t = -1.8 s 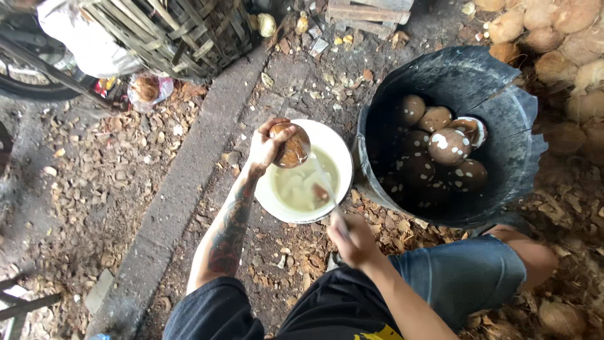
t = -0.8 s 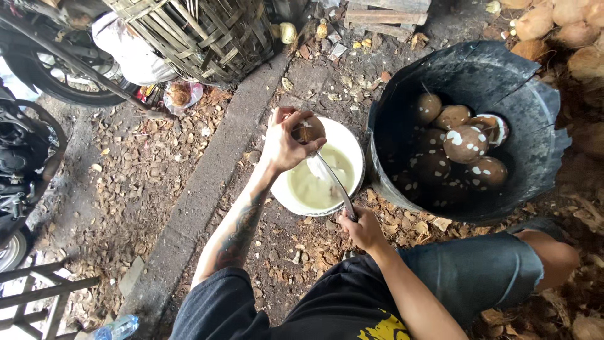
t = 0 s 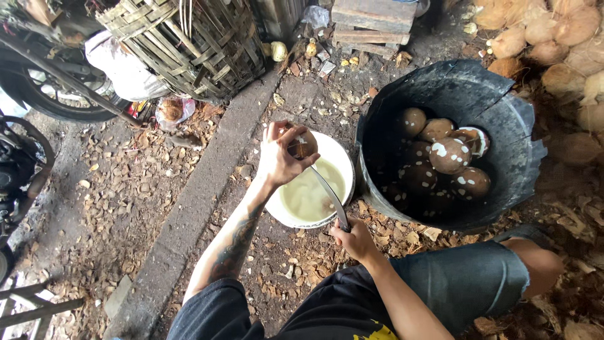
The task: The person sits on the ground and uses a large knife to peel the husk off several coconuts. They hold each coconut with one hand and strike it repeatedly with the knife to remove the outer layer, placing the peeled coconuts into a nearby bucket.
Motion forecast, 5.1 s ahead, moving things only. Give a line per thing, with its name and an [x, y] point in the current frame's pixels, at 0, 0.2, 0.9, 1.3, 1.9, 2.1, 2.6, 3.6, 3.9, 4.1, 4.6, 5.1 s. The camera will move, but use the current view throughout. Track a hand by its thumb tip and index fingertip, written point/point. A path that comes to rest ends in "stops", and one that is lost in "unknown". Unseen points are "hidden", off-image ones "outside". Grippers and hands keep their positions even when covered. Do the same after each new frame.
large curved knife: [331, 195] [332, 197] [416, 196] outside outside outside outside outside outside outside outside outside
peeled white-spotted coconut: [299, 144] [300, 146] [319, 141] [581, 182] outside outside outside outside outside outside outside outside
left hand: [317, 164]/[306, 134] [315, 167]/[306, 138] [311, 122]/[313, 123] [582, 137]/outside outside outside outside outside outside outside outside outside
right hand: [331, 234]/[338, 247] [331, 235]/[339, 250] [388, 218]/[390, 222] outside outside outside outside outside outside outside outside outside

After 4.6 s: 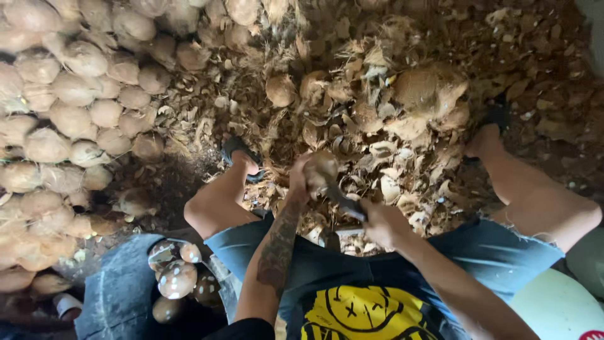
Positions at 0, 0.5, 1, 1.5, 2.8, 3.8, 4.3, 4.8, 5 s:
large curved knife: [340, 196] [339, 200] [336, 205] [371, 173] [360, 196] [370, 196] [362, 190] [349, 194] [346, 191]
peeled white-spotted coconut: [320, 170] [320, 177] [322, 175] [324, 186] [321, 185] [326, 177] [314, 172] stops
left hand: [312, 151]/[316, 152] [315, 164]/[313, 172] [315, 156]/[316, 165] [310, 163]/[325, 166] [313, 175]/[319, 169] [306, 160]/[329, 162] [296, 159]/[311, 160] [289, 159]/[313, 161] [289, 163]/[309, 166]
right hand: [365, 231]/[362, 218] [364, 234]/[361, 218] [365, 226]/[361, 218] [369, 212]/[371, 225] [370, 231]/[371, 220] [367, 218]/[362, 221] [369, 223]/[368, 214] [360, 222]/[361, 225] [358, 229]/[362, 221]

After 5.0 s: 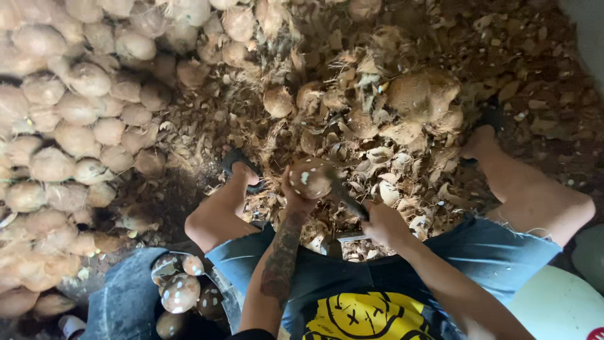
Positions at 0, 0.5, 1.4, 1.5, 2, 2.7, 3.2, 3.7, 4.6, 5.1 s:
large curved knife: [345, 195] [364, 197] [350, 165] [351, 167] [352, 163] [342, 138] [342, 138] [342, 138] [342, 138] [350, 171]
peeled white-spotted coconut: [311, 178] [307, 185] [292, 188] [291, 191] [299, 187] [209, 196] [144, 277] [164, 265] [159, 271] [159, 271]
left hand: [288, 170]/[307, 173] [276, 164]/[300, 162] [276, 178]/[287, 186] [271, 178]/[286, 184] [284, 168]/[292, 193] [163, 237]/[187, 207] outside/[138, 303] [133, 320]/[164, 293] [199, 146]/[216, 146] [317, 120]/[323, 132]
right hand: [359, 233]/[363, 225] [371, 229]/[368, 225] [361, 188]/[359, 172] [366, 185]/[360, 171] [363, 178]/[361, 167] [210, 205]/[203, 175] [158, 292]/[118, 284] [174, 269]/[142, 271] [279, 140]/[274, 118] [369, 182]/[374, 175]

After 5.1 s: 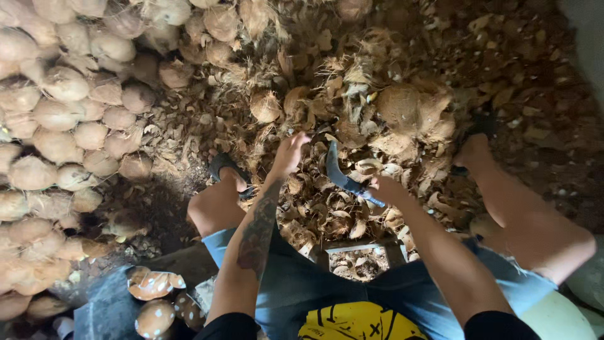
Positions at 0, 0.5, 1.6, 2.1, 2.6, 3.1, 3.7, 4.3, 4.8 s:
large curved knife: [343, 178] [347, 180] [399, 213] [356, 181] [355, 175] [368, 29] [383, 88] [356, 167] [338, 179]
fibrous brown coconut: [300, 148] [300, 140] [294, 187] [295, 200] [288, 206] [287, 205] [298, 194] [314, 205] [294, 193]
strip of coconut husk: hidden hidden hidden hidden [326, 213] [373, 56] [377, 65] stops
left hand: [307, 133]/[314, 143] [281, 146]/[292, 142] [279, 176]/[291, 176] [270, 188]/[292, 181] [258, 185]/[281, 180] [257, 191]/[281, 181] [275, 183]/[293, 175] [289, 196]/[317, 197] [267, 182]/[292, 173]
right hand: [362, 192]/[368, 183] [372, 208]/[373, 198] [344, 261]/[352, 262] [335, 227]/[344, 230] [324, 227]/[340, 217] [346, 79]/[359, 54] [352, 116]/[349, 122] [332, 199]/[339, 194] [311, 218]/[320, 215]

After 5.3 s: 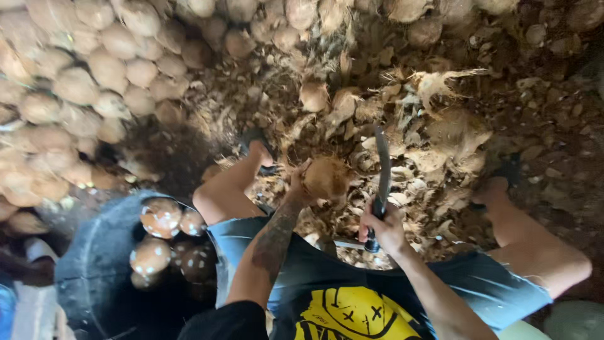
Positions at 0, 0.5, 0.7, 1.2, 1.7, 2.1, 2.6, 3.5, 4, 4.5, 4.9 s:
large curved knife: [382, 184] [363, 213] [397, 220] [385, 217] [351, 216] [366, 216] [353, 211] [362, 197] [345, 211] [381, 218] [380, 258]
left hand: [311, 162]/[327, 168] [301, 163]/[319, 162] [306, 163]/[318, 164] [308, 166]/[319, 167] [310, 164]/[314, 170] [302, 170]/[318, 167] [312, 171]/[317, 176] [312, 160]/[328, 165] [319, 167]/[329, 172] [310, 164]/[325, 168] [316, 164]/[325, 164]
right hand: [359, 219]/[367, 229] [366, 250]/[367, 255] [359, 250]/[366, 260] [363, 258]/[365, 264] [349, 259]/[351, 250] [358, 248]/[369, 259] [348, 246]/[351, 269] [352, 252]/[356, 258] [357, 260]/[359, 261] [370, 237]/[373, 244] [364, 237]/[359, 240]

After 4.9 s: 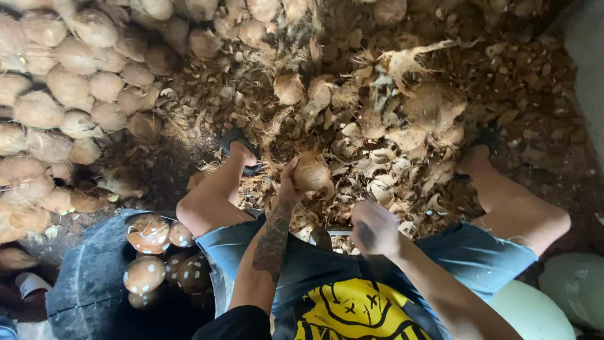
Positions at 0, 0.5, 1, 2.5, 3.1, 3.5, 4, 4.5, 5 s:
large curved knife: [370, 241] [373, 250] [384, 179] [354, 204] [340, 195] [438, 276] [394, 188] [366, 181] [357, 184]
left hand: [298, 156]/[308, 155] [295, 160]/[306, 156] [283, 156]/[306, 153] [278, 155]/[299, 150] [304, 157]/[323, 153] [298, 155]/[311, 159] [294, 161]/[308, 163] [283, 169]/[294, 186] [279, 160]/[307, 159]
right hand: [352, 222]/[348, 227] [375, 225]/[356, 249] [366, 216]/[366, 227] [349, 233]/[356, 247] [344, 241]/[351, 238] [359, 243]/[364, 239] [357, 215]/[358, 214] [360, 221]/[364, 225] [356, 226]/[365, 243]

